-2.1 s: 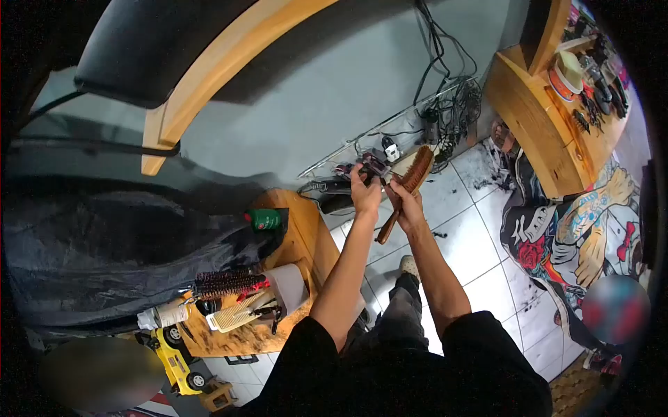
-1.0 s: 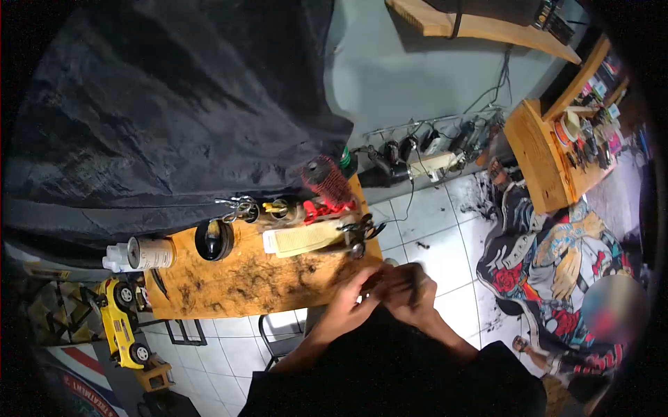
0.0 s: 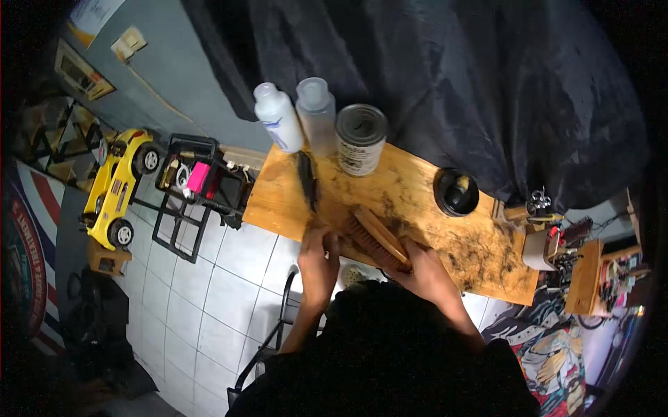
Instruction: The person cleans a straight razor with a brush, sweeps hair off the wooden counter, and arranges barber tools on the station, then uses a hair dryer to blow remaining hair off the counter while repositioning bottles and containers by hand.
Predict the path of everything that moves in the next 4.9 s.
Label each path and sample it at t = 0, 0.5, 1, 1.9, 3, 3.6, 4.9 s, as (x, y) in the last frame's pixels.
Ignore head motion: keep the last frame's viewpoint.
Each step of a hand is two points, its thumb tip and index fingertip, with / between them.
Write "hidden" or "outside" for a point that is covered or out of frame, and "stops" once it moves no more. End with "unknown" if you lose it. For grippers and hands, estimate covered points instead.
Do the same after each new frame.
wooden bristle brush: (378, 239) (364, 224) (377, 228) (358, 285) (405, 214) (427, 223) (450, 260)
black straight razor: (307, 179) (307, 179) (330, 211) (362, 243) (352, 250) (371, 251) (420, 281)
left hand: (334, 238)/(326, 228) (317, 182)/(307, 178) (316, 209)/(327, 208) (347, 259)/(359, 246) (328, 247)/(354, 252) (353, 247)/(378, 255) (418, 271)/(426, 266)
right hand: (390, 270)/(400, 237) (370, 258)/(381, 230) (375, 263)/(388, 231) (390, 301)/(385, 277) (416, 252)/(426, 225) (433, 261)/(448, 235) (463, 286)/(474, 268)

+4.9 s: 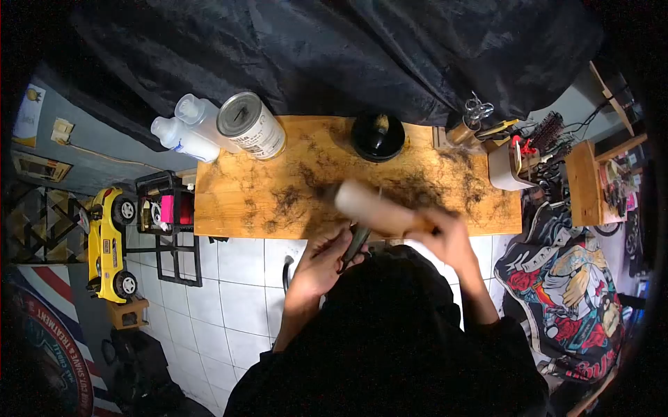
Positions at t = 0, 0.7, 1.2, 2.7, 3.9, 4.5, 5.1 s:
wooden bristle brush: (380, 212) (424, 197) (412, 208) (397, 261) (453, 172) (406, 240) (396, 226)
black straight razor: (356, 243) (381, 227) (370, 231) (400, 212) (405, 203) (403, 189) (400, 194)
left hand: (344, 234)/(355, 225) (363, 229)/(374, 228) (356, 229)/(361, 223) (375, 219)/(400, 213) (394, 225)/(400, 196) (386, 208)/(398, 193) (379, 215)/(384, 196)
right hand: (405, 236)/(415, 212) (444, 224)/(456, 209) (433, 238)/(446, 214) (429, 277)/(437, 246) (462, 210)/(471, 200) (438, 260)/(445, 231) (422, 246)/(429, 227)

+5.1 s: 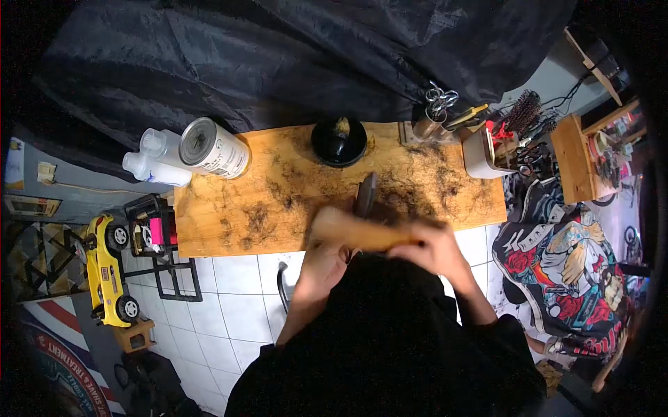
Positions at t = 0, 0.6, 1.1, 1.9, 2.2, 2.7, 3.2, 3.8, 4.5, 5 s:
wooden bristle brush: (363, 234) (448, 163) (455, 181) (347, 216) (403, 183) (395, 187) (379, 198) (337, 231) (393, 197) (364, 196)
black straight razor: (364, 200) (385, 224) (365, 229) (312, 231) (317, 228) (323, 226) (316, 224) (351, 215) (321, 210) (340, 238)
left hand: (344, 225)/(349, 203) (365, 242)/(368, 229) (341, 228)/(338, 216) (320, 229)/(322, 220) (311, 232)/(313, 226) (320, 233)/(324, 227) (319, 226)/(322, 218) (306, 225)/(314, 216) (299, 222)/(305, 211) (324, 211)/(344, 209)
right hand: (392, 252)/(398, 231) (406, 203)/(418, 194) (408, 214)/(422, 217) (373, 265)/(375, 224) (411, 229)/(420, 194) (402, 236)/(414, 198) (397, 243)/(405, 205) (371, 264)/(365, 237) (408, 231)/(412, 204) (394, 231)/(395, 197)

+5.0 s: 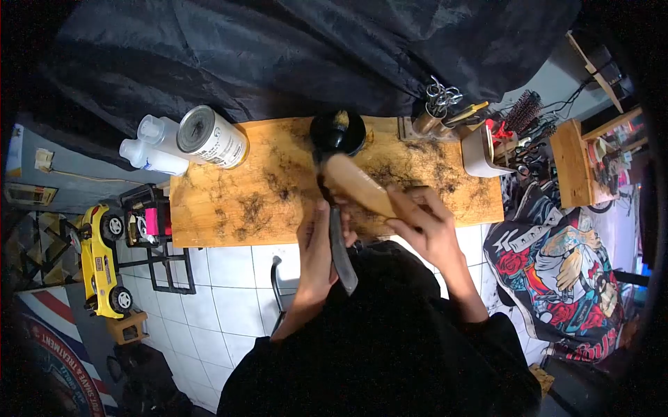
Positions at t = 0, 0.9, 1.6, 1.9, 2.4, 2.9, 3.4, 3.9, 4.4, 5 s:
wooden bristle brush: (361, 188) (359, 223) (398, 197) (410, 192) (417, 196) (378, 224) (366, 219) (400, 182) (407, 196) (459, 196)
black straight razor: (336, 229) (323, 209) (339, 233) (343, 235) (344, 239) (342, 241) (341, 237) (343, 204) (356, 216) (399, 202)
left hand: (320, 202)/(340, 201) (306, 188)/(319, 170) (327, 212)/(355, 199) (334, 222)/(364, 203) (342, 228)/(364, 205) (340, 218)/(342, 197) (325, 211)/(339, 199) (338, 220)/(341, 200) (370, 210)/(366, 200) (394, 206)/(395, 200)
right hand: (391, 225)/(393, 190) (394, 252)/(388, 229) (418, 222)/(417, 193) (427, 217)/(427, 189) (429, 222)/(433, 193) (404, 256)/(403, 227) (395, 253)/(393, 225) (417, 224)/(421, 197) (425, 242)/(427, 229) (458, 238)/(473, 209)

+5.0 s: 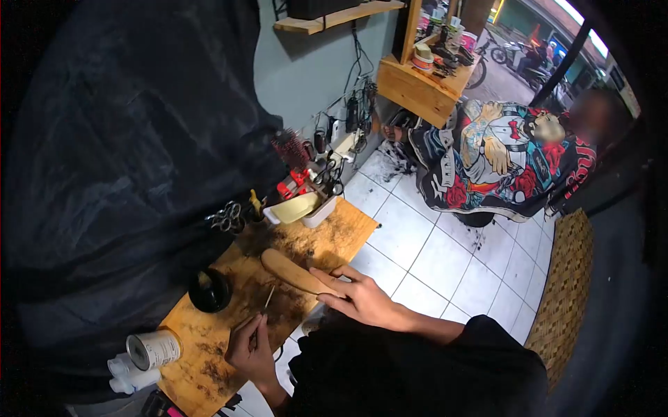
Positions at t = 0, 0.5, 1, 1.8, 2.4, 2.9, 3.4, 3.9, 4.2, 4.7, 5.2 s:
wooden bristle brush: (295, 274) (289, 274) (259, 290) (266, 261) (261, 288) (276, 276) (264, 297) (250, 288) (280, 332) (270, 292) (293, 306)
black straight razor: (262, 316) (245, 327) (233, 312) (259, 312) (255, 323) (256, 324) (268, 318) (280, 320) (273, 304) (289, 326) (295, 332)
left hand: (262, 321)/(257, 319) (246, 313)/(235, 312) (203, 324)/(199, 315) (232, 329)/(224, 319) (253, 330)/(238, 336) (250, 342)/(240, 350) (255, 325)/(264, 318) (275, 331)/(292, 332) (279, 333)/(296, 339) (283, 332)/(300, 335) (281, 335)/(288, 333)
right hand: (324, 300)/(317, 269) (328, 295)/(310, 263) (301, 310)/(283, 279) (278, 292)/(275, 274) (294, 301)/(282, 278) (311, 292)/(296, 270) (301, 305)/(283, 280) (293, 300)/(270, 279) (316, 322)/(290, 310) (310, 309)/(293, 288) (323, 317)/(312, 299)

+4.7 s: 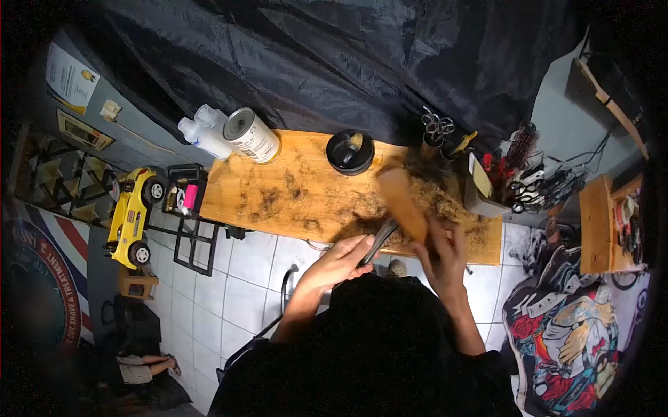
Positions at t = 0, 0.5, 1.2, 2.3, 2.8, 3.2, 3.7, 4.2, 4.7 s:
wooden bristle brush: (404, 205) (402, 234) (468, 231) (503, 219) (351, 193) (290, 173) (230, 210) (226, 184) (204, 199)
black straight razor: (379, 242) (378, 251) (438, 223) hidden hidden hidden hidden hidden hidden
tin can with white label: (252, 136) (252, 136) (252, 136) (252, 136) (252, 136) (255, 132) (246, 176) (221, 188) (215, 189)
left hand: (369, 240)/(374, 257) (370, 239)/(372, 244) (441, 230)/(449, 211) (446, 187)/(454, 174) (290, 203)/(266, 194) (265, 141)/(231, 142) (247, 193)/(219, 171) (225, 202)/(200, 174) (216, 210)/(188, 186)
right hand: (408, 251)/(422, 224) (407, 267)/(418, 247) (437, 249)/(456, 231) (465, 229)/(481, 220) (351, 234)/(365, 200) (293, 205)/(299, 180) (244, 235)/(240, 201) (241, 209)/(239, 183) (222, 221)/(215, 194)

